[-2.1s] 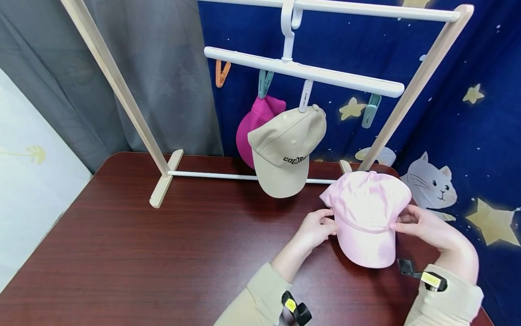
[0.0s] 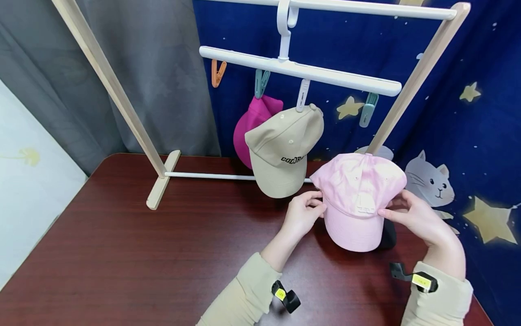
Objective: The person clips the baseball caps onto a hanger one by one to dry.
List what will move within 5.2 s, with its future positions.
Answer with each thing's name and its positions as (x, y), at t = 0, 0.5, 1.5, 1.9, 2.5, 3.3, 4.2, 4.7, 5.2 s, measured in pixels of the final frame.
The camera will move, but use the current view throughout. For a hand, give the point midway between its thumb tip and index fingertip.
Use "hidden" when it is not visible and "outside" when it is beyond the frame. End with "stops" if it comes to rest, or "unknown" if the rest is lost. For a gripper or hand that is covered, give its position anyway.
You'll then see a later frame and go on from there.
light pink baseball cap: (358, 197) (357, 197) (356, 188) (357, 186) (357, 184) (356, 183) (356, 182) (356, 179) (356, 177)
left hand: (322, 202) (321, 200) (321, 193) (322, 192) (320, 192) (317, 193) (318, 191) stops
right hand: (379, 202) (378, 202) (377, 195) (378, 196) (376, 193) stops

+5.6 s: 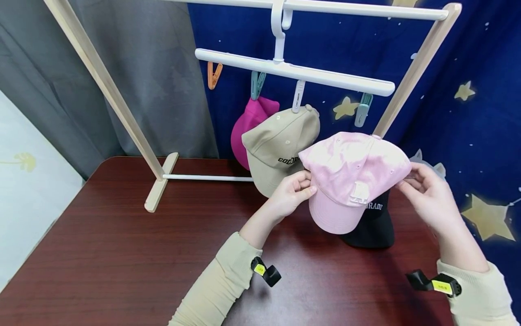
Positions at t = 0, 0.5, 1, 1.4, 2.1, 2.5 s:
right hand: (391, 174) (411, 148) (386, 122) (371, 114) (357, 102) (358, 102)

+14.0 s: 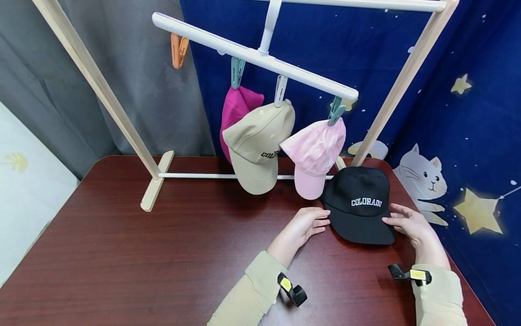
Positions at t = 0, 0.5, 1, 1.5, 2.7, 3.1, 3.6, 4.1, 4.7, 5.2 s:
right hand: (384, 211) (384, 213) (384, 214) (382, 215) (390, 213) (390, 210) (391, 207) stops

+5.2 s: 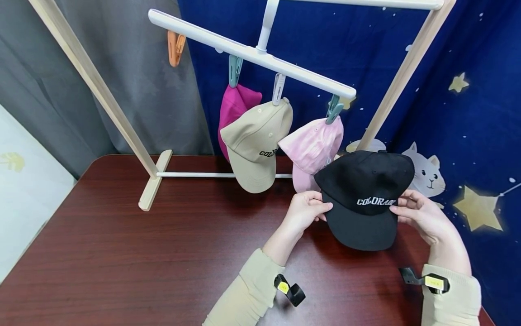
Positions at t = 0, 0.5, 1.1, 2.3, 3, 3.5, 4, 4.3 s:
black Colorado baseball cap: (364, 199) (363, 198) (357, 194) (336, 187) (318, 182) (306, 179) (291, 176) (281, 172)
left hand: (327, 206) (324, 205) (315, 202) (292, 192) (273, 187) (260, 184) (244, 181) (234, 178)
right hand: (391, 202) (392, 200) (386, 200) (362, 192) (348, 188) (337, 185) (325, 182) (316, 178)

